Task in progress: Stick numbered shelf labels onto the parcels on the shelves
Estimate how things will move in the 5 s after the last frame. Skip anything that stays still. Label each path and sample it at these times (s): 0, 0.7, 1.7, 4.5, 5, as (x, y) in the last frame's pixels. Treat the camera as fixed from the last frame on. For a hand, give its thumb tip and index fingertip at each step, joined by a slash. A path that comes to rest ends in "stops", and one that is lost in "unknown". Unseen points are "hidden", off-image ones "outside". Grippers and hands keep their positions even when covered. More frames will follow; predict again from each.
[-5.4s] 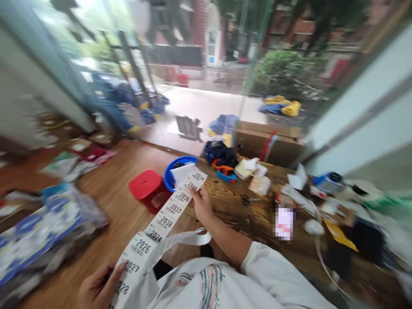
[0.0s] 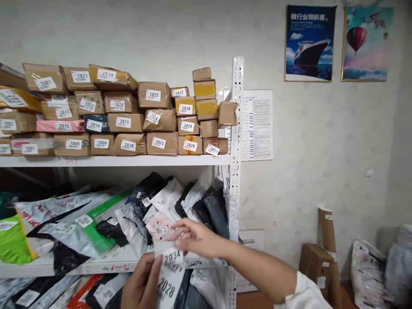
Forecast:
long strip of numbered labels: (168, 282) outside outside hidden hidden
number label 2034: (170, 257) (228, 286) outside (189, 134) (193, 137)
left hand: (164, 261)/(163, 260) (223, 300)/(227, 303) outside unknown
right hand: (176, 242)/(171, 228) (234, 293)/(230, 284) (237, 308)/outside (196, 137)/(195, 136) (197, 141)/(196, 143)

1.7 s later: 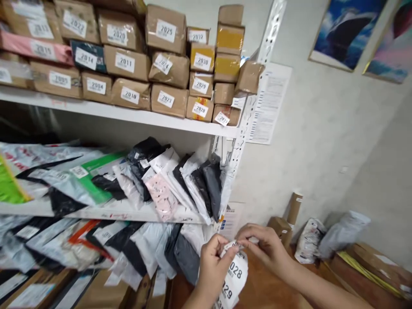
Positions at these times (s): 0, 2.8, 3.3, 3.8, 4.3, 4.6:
long strip of numbered labels: (233, 276) hidden hidden (173, 174) (188, 135) (183, 148)
number label 2034: (233, 245) (211, 93) (213, 99) (213, 101) (210, 110) (222, 92)
number label 2035: hidden hidden hidden (174, 162) (202, 130) (197, 145)
right hand: (241, 243)/(239, 246) (213, 97)/(210, 97) (212, 103)/(209, 107) (213, 107)/(209, 109) (209, 116)/(206, 118) (223, 93)/(227, 94)

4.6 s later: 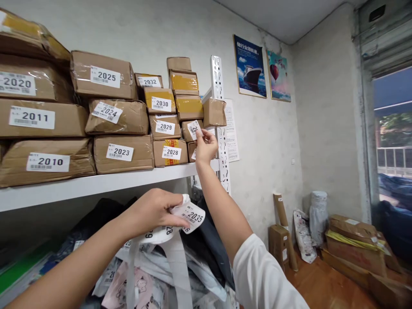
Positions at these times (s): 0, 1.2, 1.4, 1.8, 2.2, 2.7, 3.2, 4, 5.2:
long strip of numbered labels: (169, 228) (149, 235) (154, 221) (159, 204) (165, 203) (152, 204) (152, 205) (138, 212) (149, 194)
number label 2035: (193, 216) (167, 191) (171, 181) (172, 171) (188, 109) stops
number label 2036: hidden (171, 208) (177, 195) (178, 184) (187, 166) (170, 163) (173, 166) (183, 86) (184, 87)
number label 2037: hidden hidden hidden hidden (186, 182) (173, 179) (173, 180) (168, 175) (166, 155)
number label 2038: hidden hidden hidden hidden hidden hidden hidden (159, 190) (158, 172)
left hand: (188, 225)/(167, 215) (157, 210)/(159, 211) (159, 193)/(164, 194) (162, 175)/(160, 187) (176, 176)/(170, 182) (152, 178)/(155, 190) (158, 166)/(161, 179) (146, 187)/(145, 196) (151, 162)/(155, 172)
right hand: (199, 132)/(201, 132) (195, 151)/(181, 152) (163, 195)/(165, 180) (163, 174)/(168, 170) (183, 106)/(181, 107) (175, 110)/(175, 109) (161, 166)/(166, 163) (173, 78)/(177, 71) (158, 154)/(164, 152)

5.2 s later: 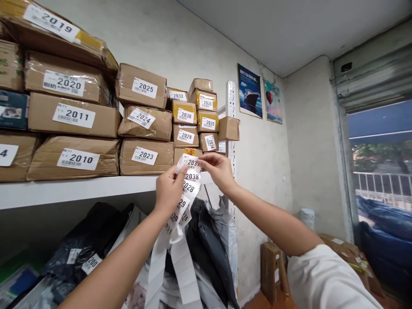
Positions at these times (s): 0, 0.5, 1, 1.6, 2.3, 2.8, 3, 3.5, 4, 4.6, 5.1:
long strip of numbered labels: (184, 197) (174, 216) (157, 217) (167, 218) (223, 241) (227, 237) (227, 233) (218, 228) (212, 215) (213, 232) (216, 197)
number label 2037: (192, 162) (203, 78) (203, 83) (207, 84) stops
number label 2038: (192, 177) (188, 187) (172, 190) (183, 184) (235, 187) (232, 195) (232, 193) (218, 194) (209, 175) (234, 129) (241, 122)
left hand: (188, 168)/(186, 177) (174, 197)/(170, 204) (157, 200)/(155, 203) (168, 195)/(170, 197) (211, 216)/(201, 202) (235, 205)/(226, 194) (231, 199)/(225, 206) (219, 197)/(213, 205) (210, 181)/(205, 190) (205, 207)/(191, 222) (219, 167)/(211, 148)
right hand: (197, 161)/(199, 160) (208, 74)/(207, 75) (207, 84)/(202, 73) (181, 173)/(174, 163) (236, 185)/(237, 181) (236, 194)/(234, 189) (234, 195)/(232, 192) (233, 166)/(230, 159) (220, 168)/(218, 168) (237, 127)/(249, 122) (233, 122)/(246, 109)

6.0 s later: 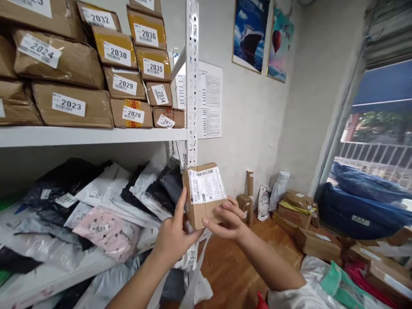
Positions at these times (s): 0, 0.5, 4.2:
long strip of numbered labels: (191, 257) outside hidden
small brown cardboard parcel: (205, 196) (218, 241) hidden
left hand: (200, 225)/(182, 190) (226, 284)/(201, 246) unknown
right hand: (206, 220)/(201, 229) (220, 292)/(223, 296) unknown

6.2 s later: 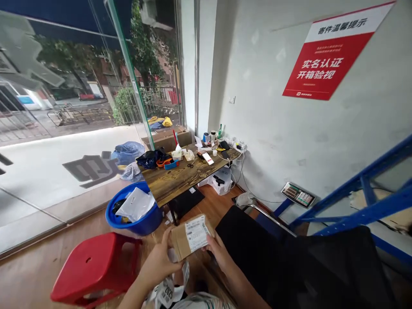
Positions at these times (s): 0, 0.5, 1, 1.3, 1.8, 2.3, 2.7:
long strip of numbered labels: (169, 290) (163, 185) (183, 164) (192, 158) (193, 158) (192, 159) (190, 165)
small brown cardboard parcel: (191, 237) (165, 170) (179, 156) (187, 152) (186, 152) (186, 152) (183, 158)
left hand: (179, 260)/(173, 228) (164, 174)/(157, 173) (182, 156)/(177, 159) (189, 152)/(183, 155) (190, 152)/(184, 155) (189, 153)/(183, 155) (187, 158)/(178, 162)
right hand: (207, 235)/(201, 230) (199, 167)/(199, 170) (209, 157)/(210, 155) (210, 156)/(211, 153) (210, 152)/(210, 150) stops

